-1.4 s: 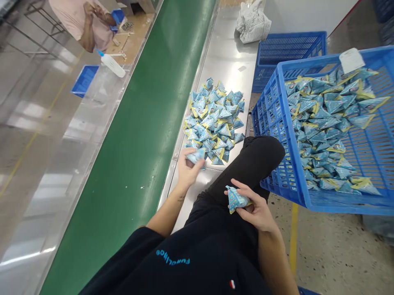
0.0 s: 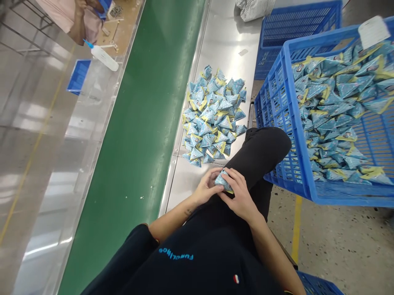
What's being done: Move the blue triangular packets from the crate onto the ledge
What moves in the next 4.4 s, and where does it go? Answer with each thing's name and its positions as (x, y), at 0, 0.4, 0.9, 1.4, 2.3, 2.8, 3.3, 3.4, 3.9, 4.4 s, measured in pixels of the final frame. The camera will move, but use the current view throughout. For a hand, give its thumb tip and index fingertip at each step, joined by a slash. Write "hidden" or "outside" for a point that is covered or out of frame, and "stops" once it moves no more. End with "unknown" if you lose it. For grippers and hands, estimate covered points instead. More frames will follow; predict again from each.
blue triangular packet: (223, 180) (209, 152) hidden hidden hidden hidden hidden hidden hidden hidden
blue triangular packet: hidden hidden hidden hidden hidden hidden hidden (371, 130) (237, 177) (201, 146)
left hand: (221, 188)/(221, 169) (208, 156)/(204, 145) (233, 187)/(237, 179) (233, 178)/(235, 176) (235, 178)/(238, 175) (233, 175)/(235, 174) (237, 177)/(239, 174) (239, 176)/(239, 174) (237, 189)/(238, 161) (209, 151)/(196, 138)
right hand: (220, 192)/(219, 177) (233, 192)/(235, 176) (367, 146)/(371, 150) (295, 154)/(309, 158) (319, 157)/(326, 158) (300, 159)/(304, 161) (324, 146)/(338, 145) (351, 129)/(371, 124) (235, 197)/(225, 180) (237, 201)/(237, 181)

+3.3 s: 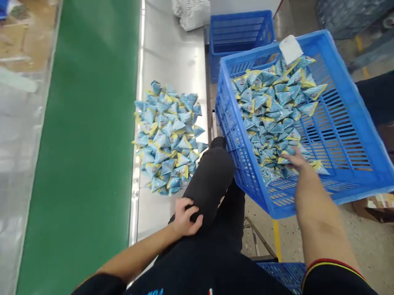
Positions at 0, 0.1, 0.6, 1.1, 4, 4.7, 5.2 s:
blue triangular packet: hidden (306, 137) (187, 228) (155, 181) hidden hidden hidden
blue triangular packet: hidden hidden (200, 244) (206, 238) hidden hidden hidden
left hand: (197, 213)/(198, 211) (198, 213)/(197, 211) (181, 258)/(187, 208) (165, 186)/(148, 172) unknown
right hand: (277, 150)/(287, 146) (291, 138)/(305, 131) (193, 247)/(177, 232) (200, 243)/(197, 220) (250, 138)/(261, 138) unknown

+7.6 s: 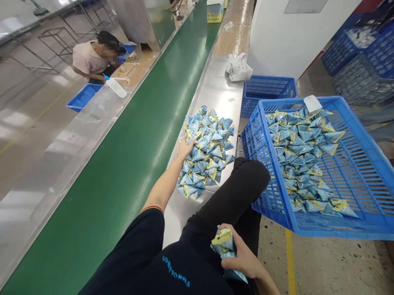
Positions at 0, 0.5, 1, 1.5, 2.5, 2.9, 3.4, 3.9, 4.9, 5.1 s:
blue triangular packet: (223, 239) (236, 231) (216, 238) (201, 126) hidden hidden hidden hidden hidden hidden
blue triangular packet: (227, 252) (225, 243) (210, 254) (216, 248) (234, 205) (222, 249) (242, 231) (275, 227) (217, 153) (215, 159)
blue triangular packet: (237, 275) (241, 267) (229, 275) (233, 272) (243, 232) (230, 285) (231, 275) (199, 191) (177, 161) (180, 148)
left hand: (194, 140)/(188, 136) (195, 155)/(192, 151) (217, 254)/(226, 234) (208, 128)/(205, 122) (218, 232)/(234, 201) (212, 292)/(229, 272) (228, 275)/(234, 272) (207, 190)/(202, 182) (182, 160)/(177, 156) (184, 147)/(180, 143)
right hand: (221, 266)/(217, 229) (232, 254)/(226, 222) (213, 269)/(207, 227) (220, 265)/(209, 228) (232, 215)/(229, 193) (218, 244)/(217, 231) (244, 230)/(241, 225) (268, 226)/(274, 223) (212, 152)/(216, 149) (215, 163)/(217, 160)

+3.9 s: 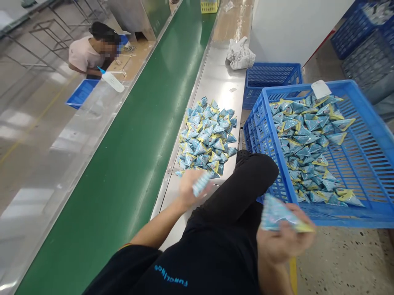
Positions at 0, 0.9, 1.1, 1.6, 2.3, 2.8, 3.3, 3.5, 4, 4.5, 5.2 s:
blue triangular packet: (280, 216) (218, 145) (217, 151) hidden hidden hidden hidden hidden hidden hidden hidden
blue triangular packet: (201, 183) (178, 155) (181, 141) (191, 141) hidden hidden hidden hidden hidden hidden hidden
blue triangular packet: hidden hidden hidden hidden hidden hidden hidden hidden (330, 174) (254, 208) (192, 166)
blue triangular packet: hidden hidden hidden hidden hidden hidden hidden hidden hidden (299, 194) (283, 194)
blue triangular packet: hidden hidden hidden hidden hidden hidden hidden hidden (355, 166) (289, 210) (281, 210)
left hand: (209, 182)/(204, 174) (183, 153)/(178, 149) (184, 140)/(181, 136) (194, 143)/(190, 136) (238, 197)/(247, 190) (219, 200)/(237, 190) (228, 195)/(239, 187) (234, 191)/(243, 186) (239, 192)/(246, 186) (265, 219)/(262, 207) (194, 171)/(197, 164)
right hand: (273, 215)/(279, 212) (214, 144)/(217, 141) (217, 155)/(219, 152) (213, 185)/(212, 186) (321, 164)/(321, 170) (263, 163)/(269, 159) (263, 166)/(266, 162) (275, 168)/(275, 163) (339, 166)/(352, 161) (274, 200)/(295, 198) (268, 200)/(290, 198)

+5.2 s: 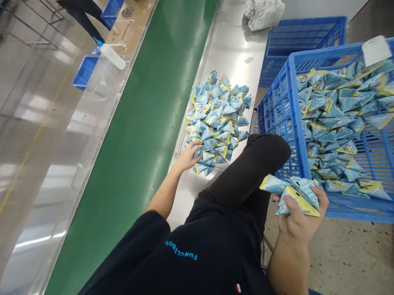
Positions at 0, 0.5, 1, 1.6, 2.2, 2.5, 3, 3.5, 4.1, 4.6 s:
blue triangular packet: (273, 185) (256, 194) (203, 162) (200, 150) hidden hidden hidden hidden hidden hidden
blue triangular packet: (306, 189) (287, 191) (260, 191) (267, 186) (231, 193) (216, 182) (188, 154) (189, 155) hidden hidden
blue triangular packet: (295, 203) (284, 213) (257, 208) (264, 203) (243, 207) (233, 210) (245, 205) (228, 192) (196, 158) hidden
left hand: (201, 157)/(204, 150) (210, 179)/(211, 160) (208, 172)/(206, 157) (205, 156)/(198, 140) (233, 212)/(242, 187) (213, 186)/(217, 173) (193, 159)/(189, 148) (222, 210)/(227, 184) (197, 167)/(195, 152) (214, 180)/(215, 169)
right hand: (282, 192)/(308, 191) (266, 204)/(289, 196) (242, 204)/(258, 194) (249, 199)/(265, 189) (228, 209)/(228, 190) (226, 212)/(225, 183) (234, 205)/(242, 180) (237, 200)/(233, 177) (246, 196)/(244, 180) (334, 184)/(340, 180)

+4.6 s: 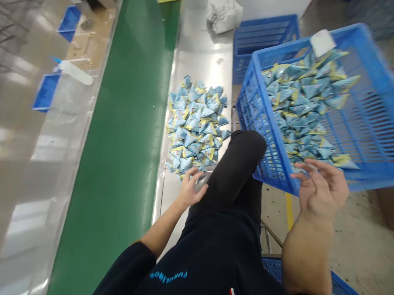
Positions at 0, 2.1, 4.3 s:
left hand: (204, 184)/(203, 172) (230, 176)/(232, 175) (198, 147)/(195, 139)

